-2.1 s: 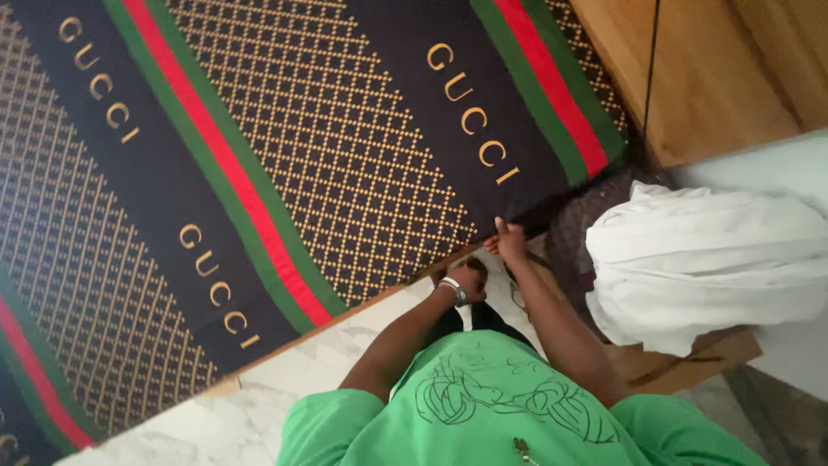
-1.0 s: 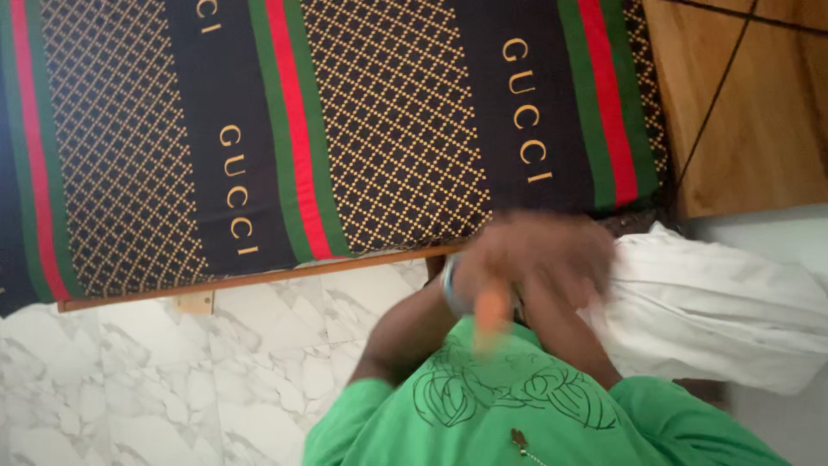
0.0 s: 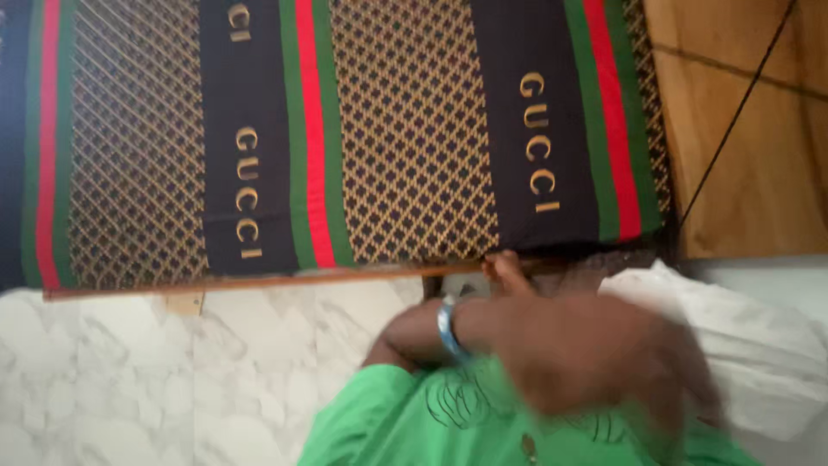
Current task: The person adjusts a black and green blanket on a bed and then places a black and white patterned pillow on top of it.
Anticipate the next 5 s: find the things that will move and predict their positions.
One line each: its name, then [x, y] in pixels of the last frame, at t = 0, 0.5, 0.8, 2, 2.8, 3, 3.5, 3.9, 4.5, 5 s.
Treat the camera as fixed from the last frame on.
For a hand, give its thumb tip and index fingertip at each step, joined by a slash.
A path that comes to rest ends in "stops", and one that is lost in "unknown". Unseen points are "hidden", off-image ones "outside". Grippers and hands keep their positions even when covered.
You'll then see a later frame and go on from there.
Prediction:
black, green and red Gucci blanket: [336, 136] [345, 156] [350, 168] [349, 158] [346, 160] [340, 160] [337, 158] [334, 160] [325, 165] [322, 157]
left hand: [598, 382]/[627, 384] [408, 237]/[405, 250] [407, 241]/[405, 256] [422, 259]/[407, 219] [370, 262]/[358, 228] [361, 263]/[330, 231] [322, 264]/[288, 229] [279, 260]/[247, 235] [265, 258]/[266, 264] [248, 257]/[256, 264]
right hand: [483, 252]/[481, 257] [477, 242]/[475, 253] [479, 248]/[476, 260] [458, 257]/[467, 222] [410, 263]/[408, 246] [406, 259]/[402, 246] [407, 251]/[400, 245] [407, 249]/[402, 243] [371, 258]/[373, 247] [371, 255]/[371, 247]

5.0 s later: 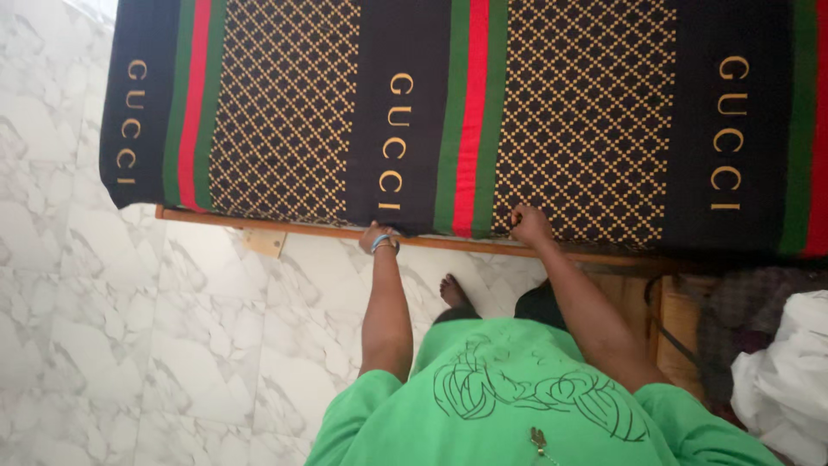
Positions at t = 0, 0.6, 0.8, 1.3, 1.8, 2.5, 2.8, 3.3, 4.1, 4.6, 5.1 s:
black, green and red Gucci blanket: [472, 119] [477, 104] [483, 95] [474, 95] [439, 97] [402, 86] [404, 94] [416, 113] [421, 127] [428, 125] [422, 116]
left hand: [372, 215]/[378, 223] [441, 234]/[429, 183] [444, 229]/[427, 184] [421, 199]/[391, 170] [361, 195]/[341, 174] [384, 219]/[380, 212] [379, 215]/[383, 208] [387, 223]/[384, 209] [386, 227]/[383, 215] [386, 215]/[386, 210] [417, 223]/[415, 216]
right hand: [512, 229]/[514, 221] [499, 196]/[507, 185] [509, 188]/[522, 175] [467, 187]/[467, 174] [428, 181]/[434, 159] [387, 213]/[391, 190] [392, 211]/[391, 192] [407, 230]/[404, 214] [413, 223]/[418, 213] [421, 228]/[422, 227] [459, 217]/[458, 228]

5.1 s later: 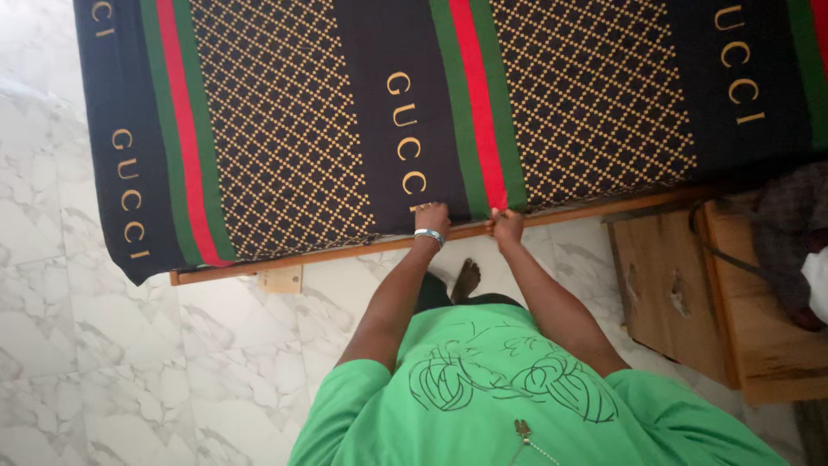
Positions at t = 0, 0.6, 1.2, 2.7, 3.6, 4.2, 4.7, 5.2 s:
black, green and red Gucci blanket: [427, 110] [431, 107] [389, 114] [346, 101] [308, 104] [289, 121] [275, 117] [275, 98]
left hand: [448, 218]/[443, 211] [410, 226]/[401, 215] [354, 232]/[355, 221] [291, 221]/[292, 213] [264, 224]/[263, 216] [235, 231]/[238, 227] [210, 218]/[206, 216] [204, 215]/[192, 210]
right hand: [489, 200]/[492, 211] [457, 206]/[458, 219] [374, 223]/[379, 214] [318, 218]/[319, 217] [274, 212]/[274, 205] [251, 214]/[255, 204] [230, 209]/[225, 186] [216, 206]/[214, 195]

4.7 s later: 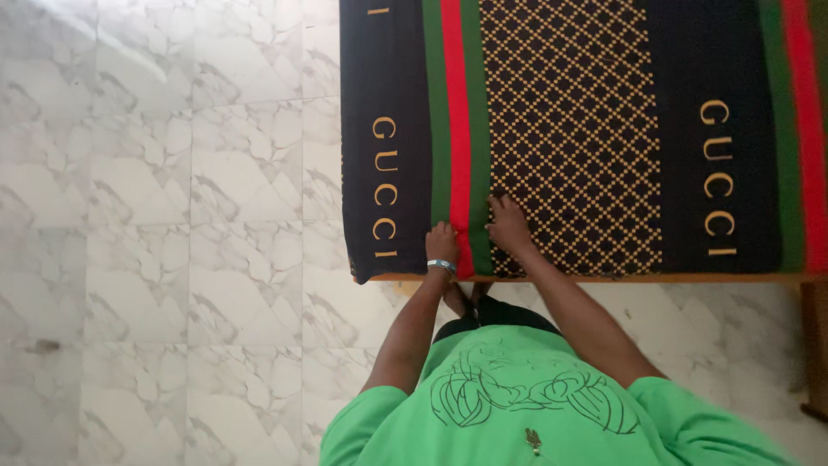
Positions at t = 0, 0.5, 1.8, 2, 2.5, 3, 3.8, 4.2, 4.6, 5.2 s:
black, green and red Gucci blanket: [582, 136] [590, 116] [542, 153] [528, 160] [516, 165] [533, 160] [542, 186] [536, 185] [521, 185] [457, 197]
left hand: [457, 228]/[452, 226] [452, 225]/[439, 217] [425, 236]/[421, 233] [422, 255]/[418, 244] [415, 264]/[416, 258] [412, 270]/[412, 262] [399, 270]/[401, 262] [399, 271]/[400, 273] [371, 265]/[376, 259] [370, 256]/[372, 256]
right hand: [489, 224]/[491, 199] [476, 218]/[477, 207] [432, 229]/[444, 217] [432, 245]/[440, 234] [431, 258]/[436, 250] [425, 270]/[427, 262] [425, 278]/[425, 273] [422, 290]/[419, 284] [394, 268]/[391, 264] [391, 270]/[390, 263]

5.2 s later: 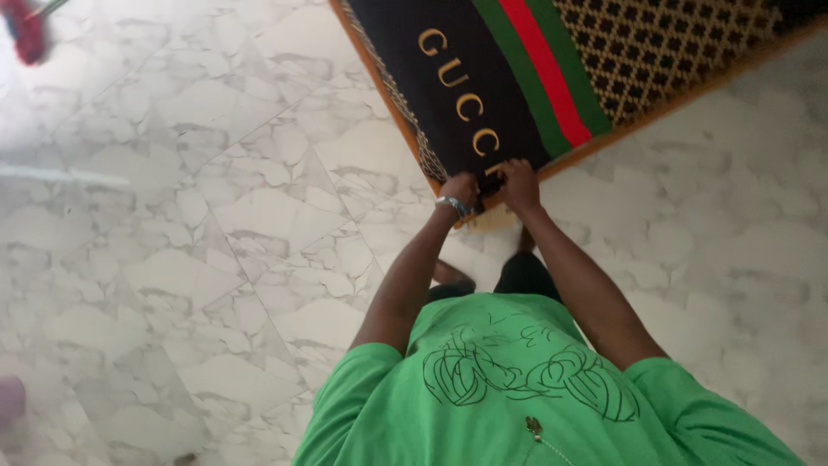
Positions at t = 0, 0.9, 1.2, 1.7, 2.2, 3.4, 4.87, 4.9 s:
black, green and red Gucci blanket: [543, 71] [553, 29] [555, 12] [541, 17] [520, 31] [490, 1] outside outside
left hand: [475, 185]/[475, 185] [454, 153]/[442, 160] [453, 157]/[446, 158] [446, 159]/[444, 160] [445, 173]/[442, 174] [464, 181]/[452, 190] [437, 173]/[456, 134] [438, 174]/[456, 136]
right hand: [507, 184]/[503, 177] [473, 166]/[478, 162] [471, 166]/[475, 158] [474, 176]/[479, 158] [475, 175]/[478, 168] [477, 190]/[478, 207] [451, 176]/[464, 156] [450, 173]/[463, 154]

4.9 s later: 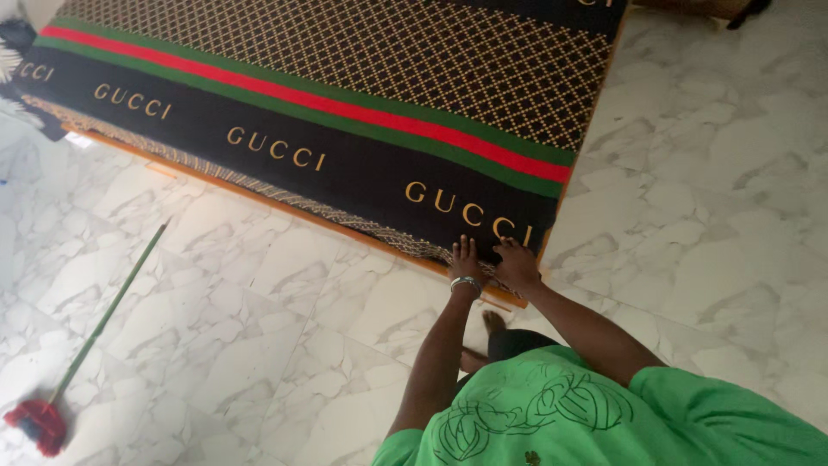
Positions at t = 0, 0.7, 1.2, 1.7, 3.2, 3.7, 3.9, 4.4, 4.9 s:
black, green and red Gucci blanket: [362, 104] [357, 108] [387, 103] [387, 116] [325, 105] [328, 100] [330, 100] [345, 100] [348, 102]
left hand: [485, 272]/[476, 235] [455, 221]/[447, 197] [439, 230]/[420, 202] [432, 227]/[424, 204] [410, 219]/[410, 219] [424, 219]/[424, 199] [428, 229]/[432, 202] [450, 238]/[456, 228] [451, 229]/[450, 250]
right hand: [497, 263]/[495, 243] [448, 209]/[451, 201] [444, 212]/[439, 190] [430, 216]/[434, 190] [429, 216]/[427, 208] [467, 195]/[479, 187] [488, 198]/[509, 191] [500, 220]/[516, 213] [461, 240]/[454, 252]

